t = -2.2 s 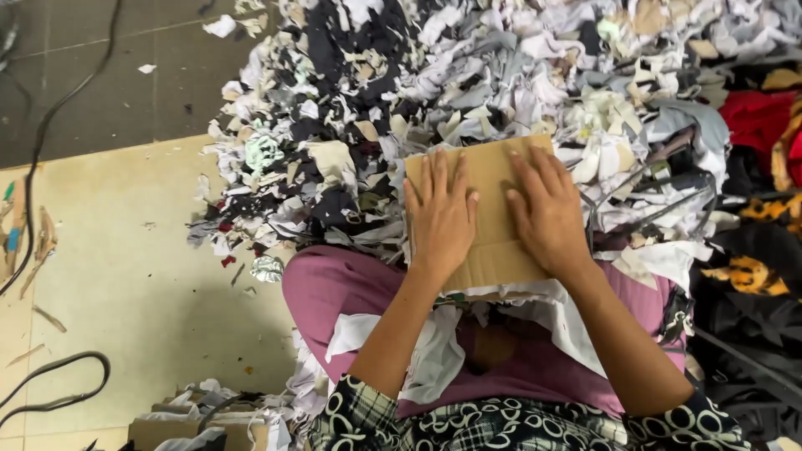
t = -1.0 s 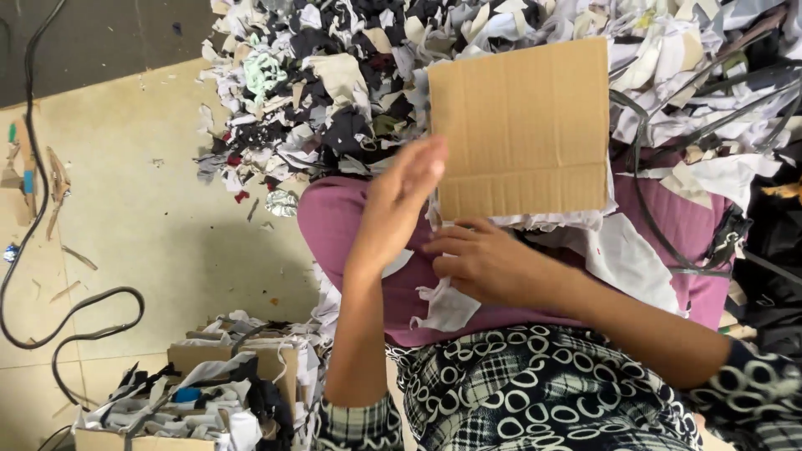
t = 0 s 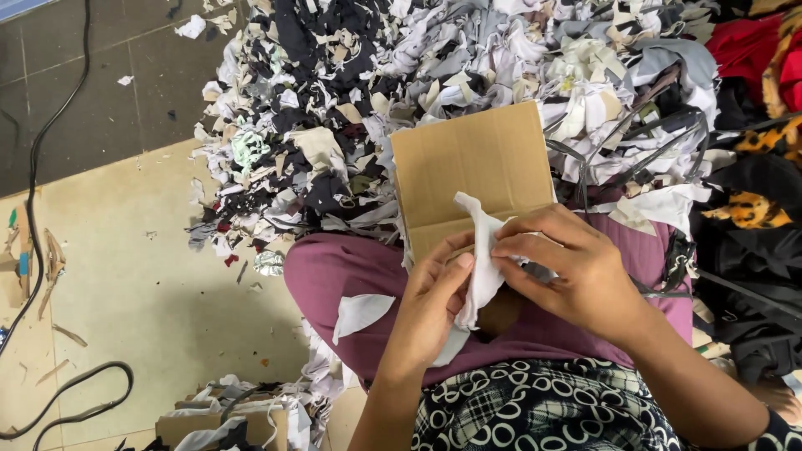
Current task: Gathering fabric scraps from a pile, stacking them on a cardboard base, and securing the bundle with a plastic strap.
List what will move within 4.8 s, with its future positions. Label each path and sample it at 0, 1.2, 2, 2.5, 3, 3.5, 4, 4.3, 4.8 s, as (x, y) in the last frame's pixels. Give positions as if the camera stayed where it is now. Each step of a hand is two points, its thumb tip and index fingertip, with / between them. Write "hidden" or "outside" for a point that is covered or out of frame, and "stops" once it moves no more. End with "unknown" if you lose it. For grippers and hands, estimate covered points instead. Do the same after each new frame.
white triangular fabric scrap: (482, 257) (490, 250) (525, 257) (501, 222) (477, 165) (491, 148) (484, 139) (480, 163) (477, 151)
white triangular fabric scrap: hidden hidden hidden hidden hidden hidden (310, 243) (425, 208) (358, 245)
left hand: (468, 261)/(484, 237) (487, 285)/(477, 225) (490, 236)/(497, 223) (373, 218)/(381, 226) (386, 164)/(368, 158) (530, 165)/(519, 160) (216, 227)/(240, 224) (469, 206)/(461, 187) (393, 185)/(404, 199)
right hand: (503, 267)/(498, 253) (505, 277)/(501, 269) (515, 228)/(502, 233) (570, 236)/(556, 235) (533, 155)/(528, 141) (519, 164)/(532, 141) (537, 154)/(533, 150) (478, 173)/(469, 172) (541, 118)/(537, 117)

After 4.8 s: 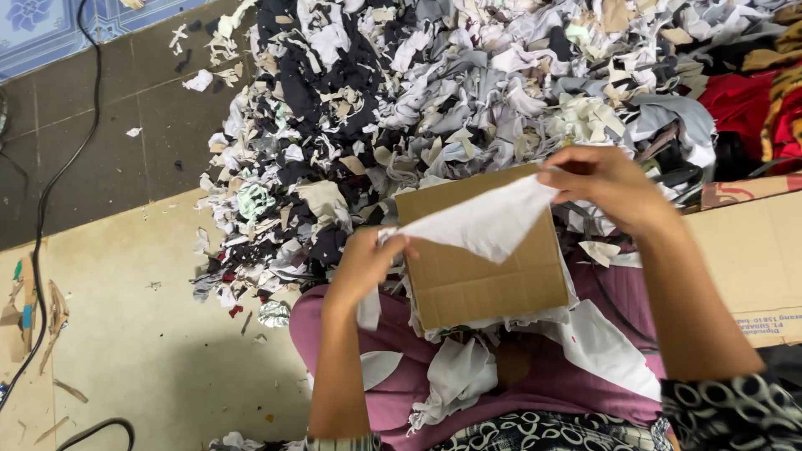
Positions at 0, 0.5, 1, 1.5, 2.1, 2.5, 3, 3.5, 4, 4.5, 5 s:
white triangular fabric scrap: (486, 219) (467, 203) (466, 199) (460, 203) stops
white triangular fabric scrap: (368, 303) (371, 261) (369, 259) (477, 245) (481, 270) (488, 282) (499, 234) (512, 237) (528, 234) (542, 236) (515, 236)
left hand: (402, 242)/(413, 255) (392, 204)/(400, 225) (393, 207)/(387, 231) (476, 231)/(479, 192) (468, 260)/(447, 225) (480, 285)/(473, 239) (495, 191)/(503, 161) (528, 166)/(541, 146) (538, 165)/(551, 142) (534, 224)/(549, 205) (562, 315)/(562, 304)
right hand: (546, 178)/(542, 176) (537, 172)/(539, 163) (536, 171)/(538, 159) (487, 262)/(471, 226) (527, 300)/(514, 251) (566, 309)/(563, 303) (535, 286)/(537, 271) (553, 297)/(562, 294) (562, 307)/(574, 306) (567, 319)/(570, 302) (573, 329)/(581, 307)

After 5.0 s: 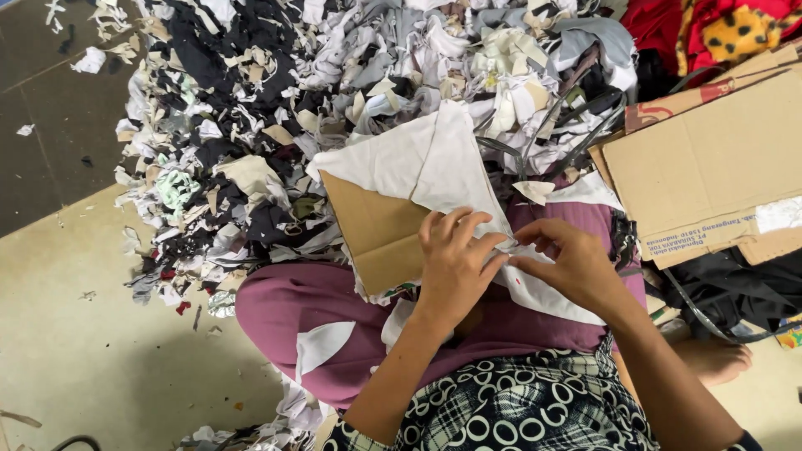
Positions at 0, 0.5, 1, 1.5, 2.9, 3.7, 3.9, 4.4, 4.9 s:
cardboard square on fabric stack: (414, 203) (414, 203) (414, 203) (408, 203) (412, 187) stops
white triangular fabric scrap: (454, 182) (454, 181) (450, 166) stops
white triangular scrap with red mark: hidden hidden hidden hidden (399, 247) (367, 182) (366, 181) (367, 200) (367, 200)
creased white fabric scrap: (399, 323) (399, 323) (399, 323) (399, 323) (399, 323) (399, 323) (399, 323) (399, 323) (405, 344)
left hand: (505, 252)/(503, 241) (492, 237)/(497, 234) (378, 208)/(338, 184) (377, 215)/(345, 209) (309, 219)/(312, 214) (310, 134)/(323, 139) (309, 136)/(323, 141) (305, 155)/(312, 133) (380, 308)/(383, 293)
right hand: (518, 264)/(523, 242) (512, 248)/(516, 245) (502, 202)/(506, 179) (466, 191)/(475, 160) (440, 256)/(434, 246) (375, 255)/(362, 256) (372, 256)/(367, 263) (390, 285)/(366, 271) (415, 330)/(411, 322)

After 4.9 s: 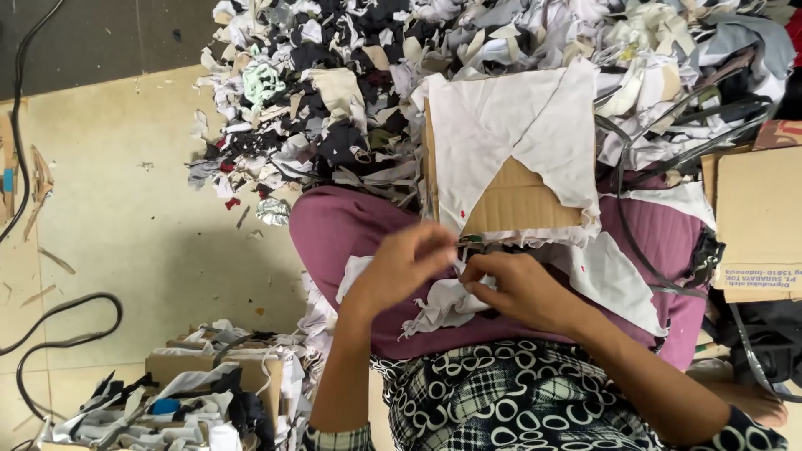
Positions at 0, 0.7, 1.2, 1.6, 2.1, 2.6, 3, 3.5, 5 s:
creased white fabric scrap: (449, 303) (472, 271) (486, 275) (489, 278) (477, 293) (473, 289) (474, 287) (480, 277) (525, 167)
left hand: (451, 258)/(454, 245) (474, 265)/(473, 254) (506, 279)/(503, 281) (494, 295)/(487, 295) (485, 310)/(484, 301) (488, 311)/(479, 303) (484, 301)/(473, 294) (494, 294)/(482, 275) (471, 187)/(457, 163)
right hand: (472, 291)/(470, 283) (511, 284)/(500, 266) (512, 283)/(514, 286) (530, 264)/(526, 272) (490, 306)/(483, 300) (488, 310)/(479, 303) (497, 295)/(490, 290) (501, 286)/(497, 280) (635, 164)/(636, 167)

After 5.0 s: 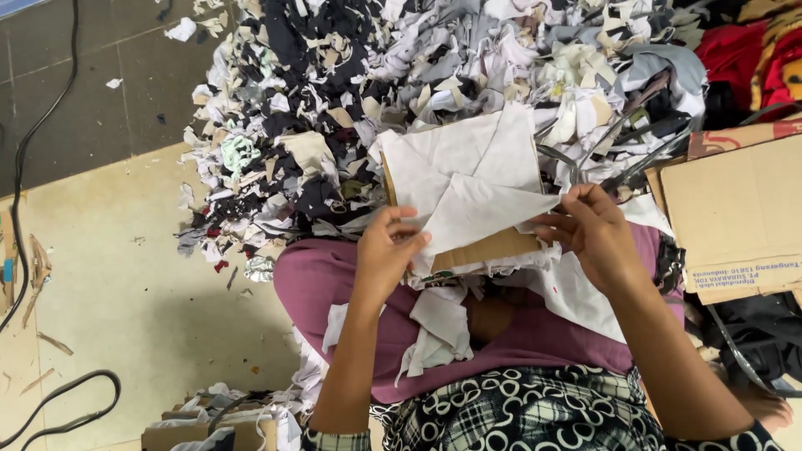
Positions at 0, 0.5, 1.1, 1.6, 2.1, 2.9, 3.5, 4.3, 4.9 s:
creased white fabric scrap: (474, 213) (473, 231) (494, 228) stops
tangled clump of gray scraps: hidden hidden hidden (459, 44) (445, 73) outside (476, 25) stops
left hand: (430, 236)/(416, 215) (408, 260)/(397, 239) (454, 242)/(446, 218) (448, 225)/(442, 208) (438, 218)/(438, 204) (430, 214)/(430, 199) (424, 209)/(425, 197) (426, 205)/(426, 195) outside
right hand: (570, 198)/(572, 201) (557, 238)/(560, 238) (547, 206)/(535, 191) (499, 78)/(486, 79) (474, 100)/(460, 93) outside (518, 65)/(504, 66) (516, 65)/(503, 38) outside

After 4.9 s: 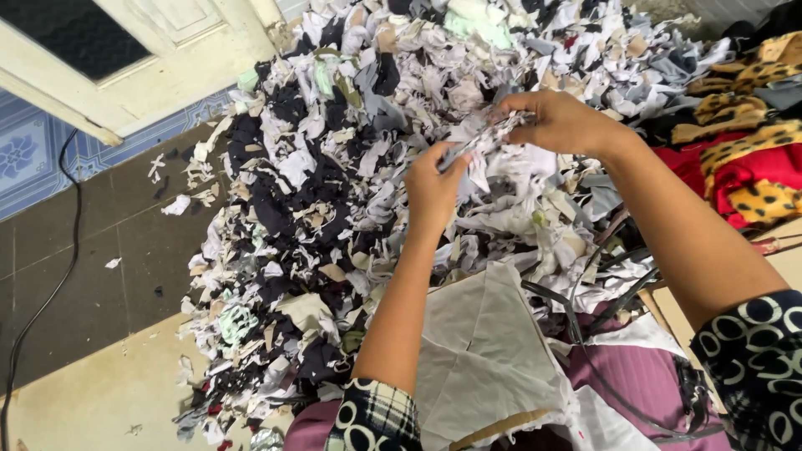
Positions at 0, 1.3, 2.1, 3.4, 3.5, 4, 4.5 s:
small bunch of gray and brown scraps: (479, 138) (449, 316) (430, 315) (441, 311) (443, 313) (441, 316) (463, 334)
left hand: (469, 157)/(454, 147) (453, 321)/(430, 307) (420, 338)/(412, 335) (505, 344)/(478, 305) (502, 346)/(478, 309) (481, 298)/(468, 278) (439, 288)/(433, 276)
right hand: (512, 140)/(492, 123) (477, 313)/(465, 293) (458, 303)/(459, 298) (474, 281)/(476, 274) (485, 274)/(481, 270) (479, 282)/(478, 273) (467, 226)/(463, 221)

